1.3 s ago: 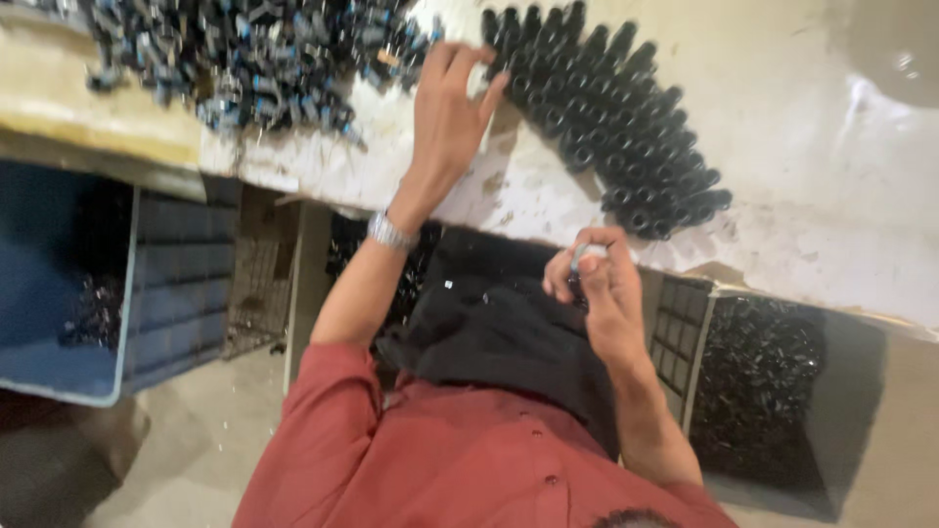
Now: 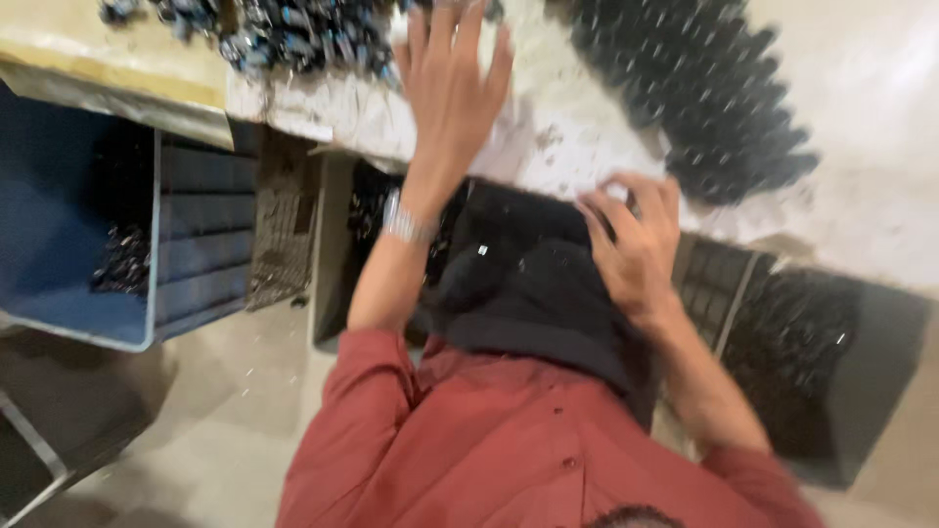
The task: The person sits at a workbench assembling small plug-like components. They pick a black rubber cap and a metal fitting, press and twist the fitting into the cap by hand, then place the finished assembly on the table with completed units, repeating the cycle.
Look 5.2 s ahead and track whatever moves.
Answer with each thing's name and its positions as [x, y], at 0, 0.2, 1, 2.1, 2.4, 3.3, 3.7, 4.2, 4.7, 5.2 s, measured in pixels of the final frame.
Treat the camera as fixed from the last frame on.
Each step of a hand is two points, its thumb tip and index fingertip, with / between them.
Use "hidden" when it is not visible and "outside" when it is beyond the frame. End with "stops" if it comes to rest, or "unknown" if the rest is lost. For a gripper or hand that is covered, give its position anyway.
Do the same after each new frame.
grey-blue metal fitting: hidden hidden [572, 228] [635, 216] [596, 231] hidden hidden hidden hidden hidden
black rubber cap: hidden hidden hidden [553, 80] [574, 222] hidden hidden hidden hidden hidden
grey-blue metal fitting: hidden hidden hidden hidden hidden hidden [471, 64] [577, 216] [594, 242] [656, 220]
right hand: [578, 207]/[582, 184] [607, 203]/[609, 198] [588, 231]/[599, 223] [648, 229]/[643, 209] [616, 244]/[617, 233] [612, 224]/[613, 220] [597, 222]/[606, 210] [598, 213]/[610, 206] [599, 243]/[606, 220] [677, 232]/[653, 191]

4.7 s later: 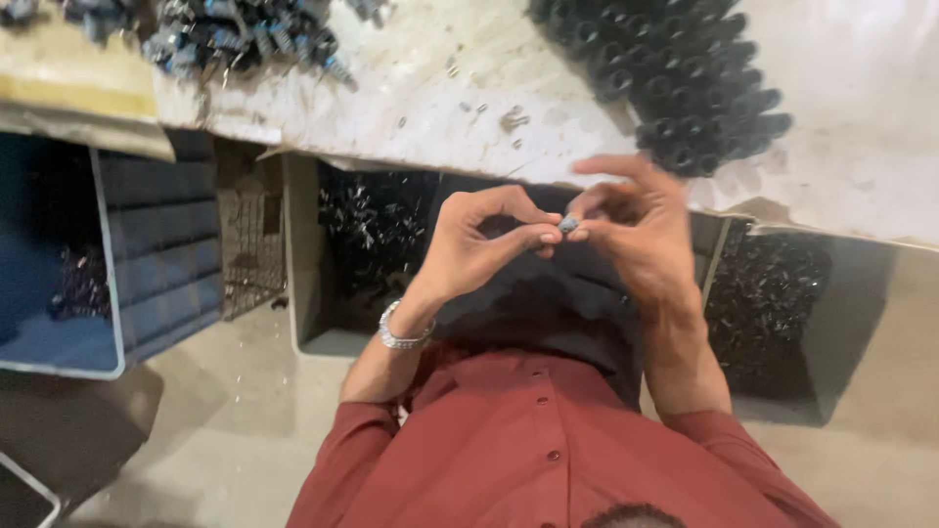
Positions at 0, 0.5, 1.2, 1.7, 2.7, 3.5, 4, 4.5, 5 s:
grey-blue metal fitting: [568, 224] [628, 198] [576, 211] [527, 251] hidden hidden hidden hidden hidden
black rubber cap: hidden [533, 8] [540, 212] [516, 240] hidden hidden hidden hidden hidden
grey-blue metal fitting: hidden [538, 230] hidden hidden [467, 212] [439, 276] [426, 392] [536, 235] [552, 218]
left hand: [549, 233]/[544, 229] [536, 24]/outside [541, 223]/[521, 185] [502, 252]/[520, 229] [469, 229]/[466, 204] [443, 285]/[443, 270] [418, 390]/[426, 386] [515, 239]/[532, 227] [535, 231]/[542, 222]
right hand: [573, 225]/[578, 200] [651, 210]/[624, 168] [593, 225]/[585, 194] [540, 261]/[536, 238] [560, 241]/[540, 214] [575, 252]/[557, 236] [548, 260]/[544, 251] [560, 236]/[573, 233] [570, 213]/[581, 207]

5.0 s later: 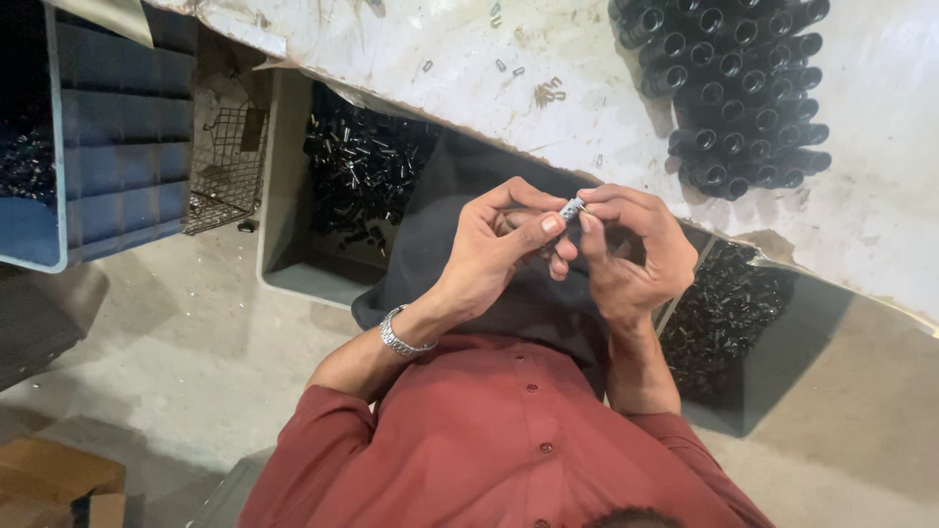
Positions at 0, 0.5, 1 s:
grey-blue metal fitting: [569, 210] [582, 219] [637, 203]
left hand: [549, 220]/[557, 211] [562, 217]/[564, 216] [603, 32]/[592, 10]
right hand: [589, 208]/[602, 205] [593, 220]/[594, 196] [652, 216]/[640, 162]

